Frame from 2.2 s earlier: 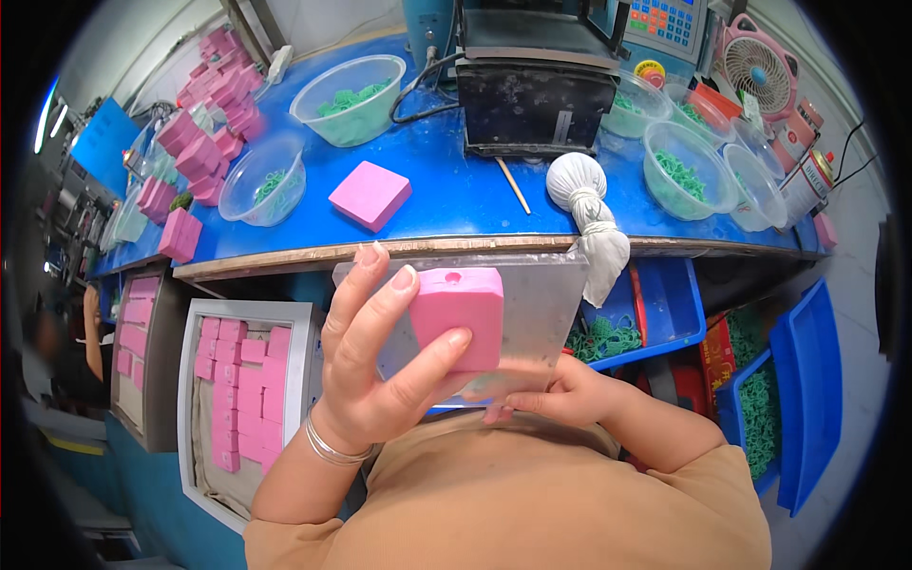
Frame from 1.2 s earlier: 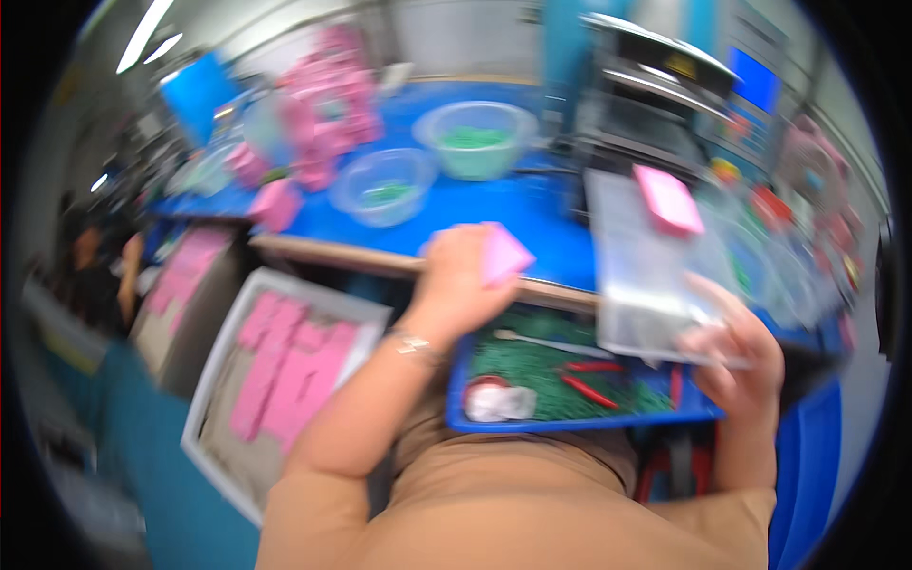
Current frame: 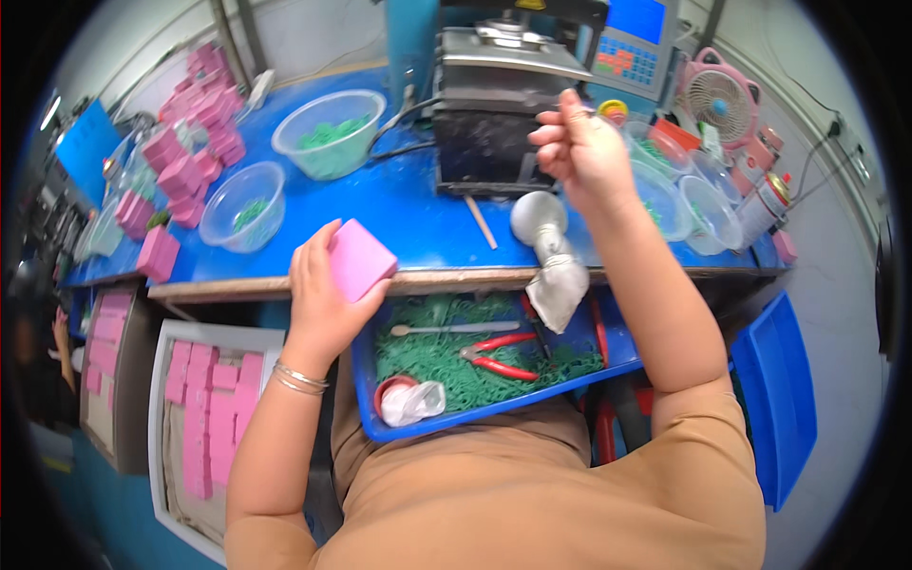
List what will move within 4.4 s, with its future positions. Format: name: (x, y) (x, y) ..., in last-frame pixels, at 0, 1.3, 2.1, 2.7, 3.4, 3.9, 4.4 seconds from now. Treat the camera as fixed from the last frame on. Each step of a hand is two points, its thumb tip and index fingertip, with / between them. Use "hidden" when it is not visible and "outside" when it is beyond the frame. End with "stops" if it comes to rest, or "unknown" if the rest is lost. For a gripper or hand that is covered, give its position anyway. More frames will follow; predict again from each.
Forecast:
pink silicone mold: (359, 259) (207, 400) hidden hidden hidden hidden hidden
pink silicone mold: (225, 376) (225, 376) (390, 388) (403, 393) (415, 405) (412, 401) (421, 396)
left hand: (377, 285)/(336, 224) (229, 399)/(215, 389) (402, 406)/(369, 366) (395, 408)/(371, 369) (433, 439)/(401, 365) (415, 419)/(395, 392) (428, 423)/(391, 351)
right hand: (570, 90)/(540, 116) (577, 125)/(562, 146) (379, 409)/(399, 392) (418, 381)/(414, 389) (410, 389)/(419, 394) (419, 411)/(414, 389) (402, 387)/(424, 392)

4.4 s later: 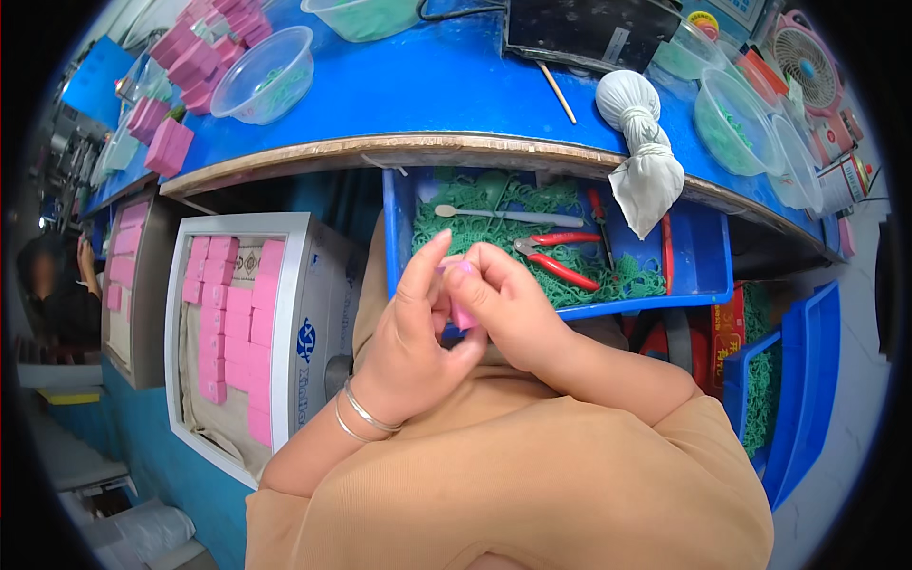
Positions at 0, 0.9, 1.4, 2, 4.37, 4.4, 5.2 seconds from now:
pink silicone mold: (460, 292) (455, 285) (458, 281) (433, 293) (444, 349) (444, 349) (456, 349)
small green wax casting: hidden hidden (450, 287) (402, 287) (449, 307) (452, 306) (452, 314)
left hand: (468, 328)/(433, 231) (440, 301)/(416, 228) (442, 309)/(412, 232) (382, 313)/(419, 238) (457, 328)/(443, 289) (459, 330)/(442, 285) (451, 326)/(447, 301)
right hand: (442, 280)/(468, 288) (475, 267)/(487, 253) (505, 227)/(493, 237) (463, 300)/(486, 293) (477, 302)/(484, 306) (480, 299)/(485, 306) (483, 300)/(485, 317)

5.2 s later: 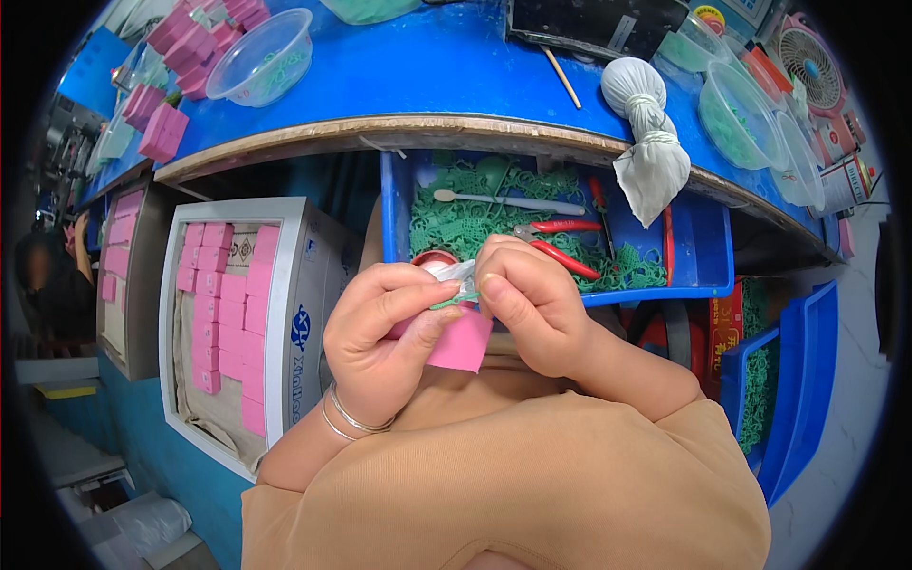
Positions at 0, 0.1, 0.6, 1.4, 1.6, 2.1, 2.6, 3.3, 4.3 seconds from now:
pink silicone mold: (453, 338) (452, 336) (433, 318) (419, 279) (381, 261) (415, 252) (392, 250) (461, 269) (424, 228)
white cloth powder pouch: (648, 131) (648, 131) (648, 131) (648, 131) (648, 131) (570, 199) (508, 263) (654, 140) (654, 140)
small green wax casting: (452, 299) (450, 298) (327, 123) hidden hidden hidden hidden hidden hidden
left hand: (450, 313)/(446, 286) (451, 311)/(445, 287) (314, 129)/(303, 126) (420, 306)/(429, 222) (287, 199)/(404, 214) (373, 186)/(439, 203) (320, 201)/(393, 190) (374, 234)/(469, 233) (480, 294)/(420, 156)
right hand: (483, 285)/(486, 303) (483, 288)/(487, 307) (434, 322)/(413, 307) (457, 306)/(425, 317) (477, 308)/(489, 279) (572, 251)/(566, 199) (541, 290)/(540, 240) (481, 292)/(481, 238) outside

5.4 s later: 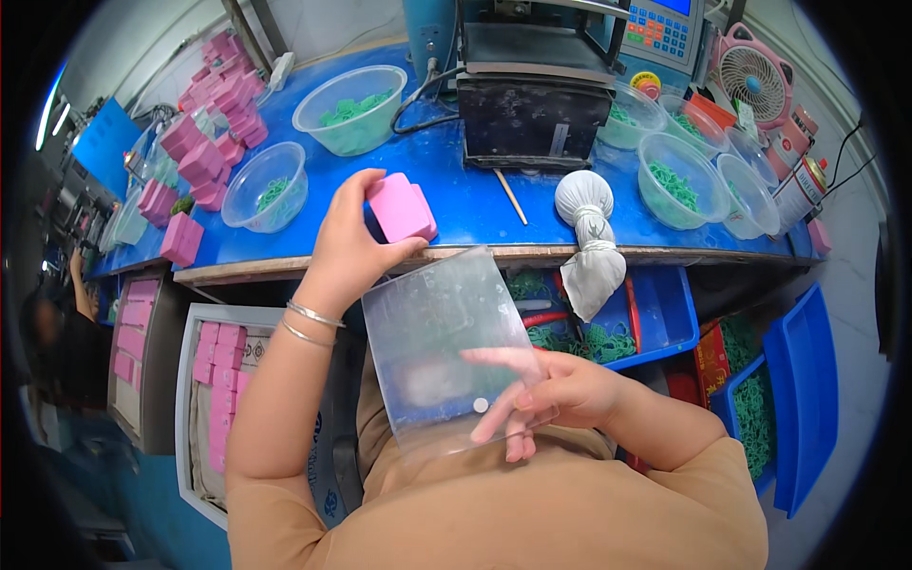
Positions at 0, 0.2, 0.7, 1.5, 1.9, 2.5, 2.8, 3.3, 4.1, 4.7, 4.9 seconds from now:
pink silicone mold: (416, 217) (416, 217) (416, 217) (411, 219) (416, 214) (331, 351) (242, 351) (261, 339) stops
pink silicone mold: (398, 207) (454, 277) (457, 347) (564, 55) (535, 21) hidden hidden hidden hidden hidden hidden
pink silicone mold: (250, 384) (250, 384) (250, 384) (250, 384) (250, 384) (250, 384) hidden hidden (338, 367) (440, 369) (435, 365)
clear acrylic plate: (449, 349) (465, 322) (465, 351) (573, 120) (545, 54) hidden hidden hidden hidden hidden hidden
left hand: (418, 244)/(385, 180) (462, 332)/(437, 263) (464, 388)/(454, 373) (433, 239)/(397, 196) (435, 235)/(400, 194) (355, 363)/(333, 347) (266, 350)/(236, 341) (261, 370)/(247, 358) (323, 349)/(326, 339) (374, 354)/(407, 318) (427, 379)/(406, 323)
right hand: (523, 398)/(470, 357) (512, 398)/(469, 353) (504, 419)/(467, 379) (685, 152)/(596, 121) (620, 76)/(589, 79) (635, 66)/(615, 75) (630, 69)/(611, 78) (629, 65)/(605, 72) (465, 395)/(457, 355) (445, 347)/(433, 361) (448, 346)/(439, 347)

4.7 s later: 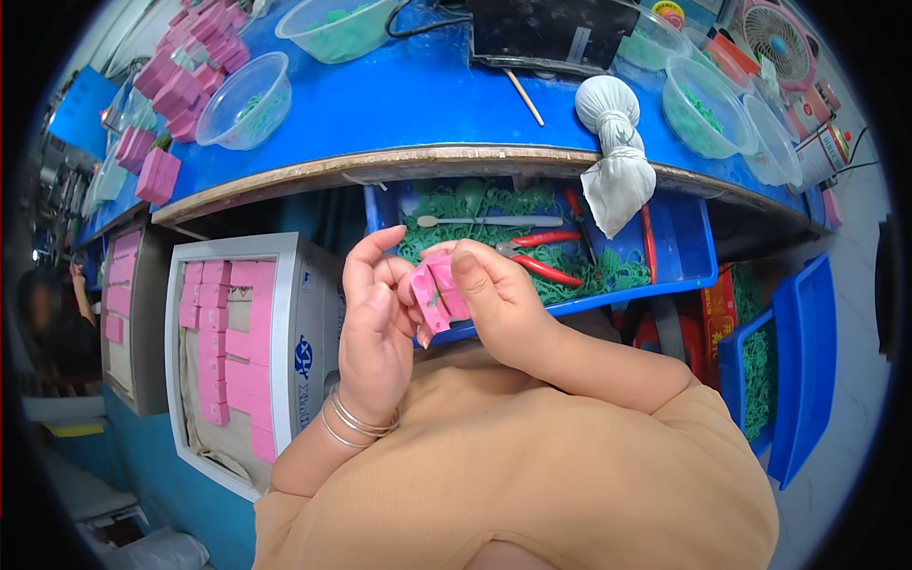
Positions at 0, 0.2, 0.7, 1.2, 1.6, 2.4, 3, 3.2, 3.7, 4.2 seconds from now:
pink silicone mold: (442, 291) (436, 287) (445, 281) (489, 338) (462, 297) (444, 313) (452, 284) stops
small green wax casting: (433, 301) (428, 297) (428, 289) hidden hidden hidden hidden hidden (417, 317) (437, 292)
left hand: (362, 273)/(402, 230) (427, 303)/(402, 235) (449, 324)/(412, 234) (454, 337)/(466, 283) (456, 324)/(424, 291) (455, 327)/(431, 296) (462, 341)/(405, 221) (453, 331)/(394, 220) (433, 303)/(393, 226) (422, 300)/(399, 233)
right hand: (448, 264)/(434, 282) (453, 263)/(441, 265) (484, 217)/(480, 230) (439, 271)/(451, 273) (499, 239)/(449, 253) (455, 329)/(465, 282) (449, 278)/(459, 293) (456, 278)/(447, 280) (471, 264)/(475, 257) (486, 237)/(479, 240)

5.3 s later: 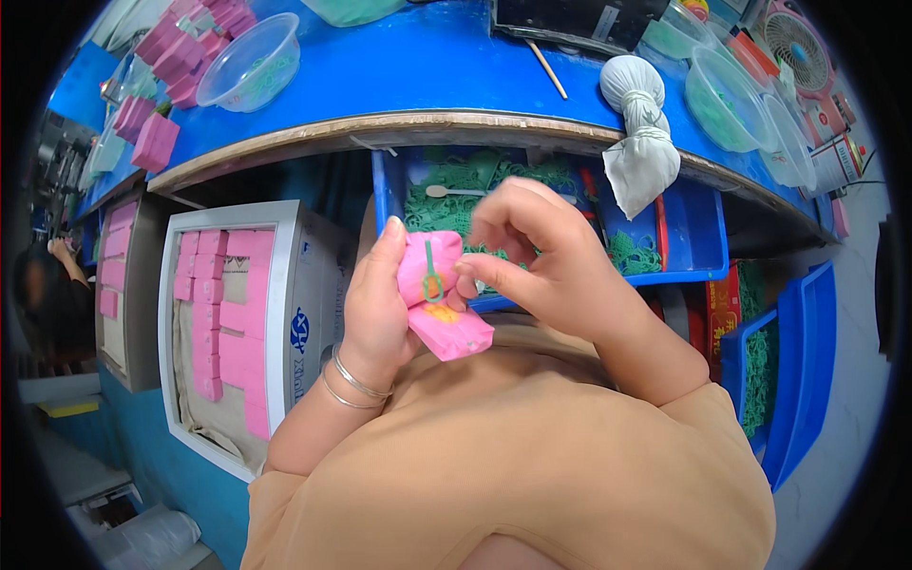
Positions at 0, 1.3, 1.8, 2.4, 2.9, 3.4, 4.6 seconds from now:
pink silicone mold: (439, 292) (457, 315) (474, 311) (461, 324) (457, 326) (454, 323) (449, 274)
small green wax casting: (430, 274) (447, 273) (457, 293) (444, 277) (464, 279) (445, 250) hidden
left hand: (384, 219)/(452, 246) (456, 280)/(452, 263) (460, 291)/(462, 273) (458, 287)/(454, 268) (470, 304)/(463, 245) (426, 262)/(447, 249) (472, 333)/(468, 228)
right hand: (465, 269)/(478, 250) (481, 276)/(493, 267) (482, 277)/(492, 281) (477, 272)/(478, 275) (493, 264)/(501, 281) (502, 249)/(482, 251) (475, 271)/(431, 258)

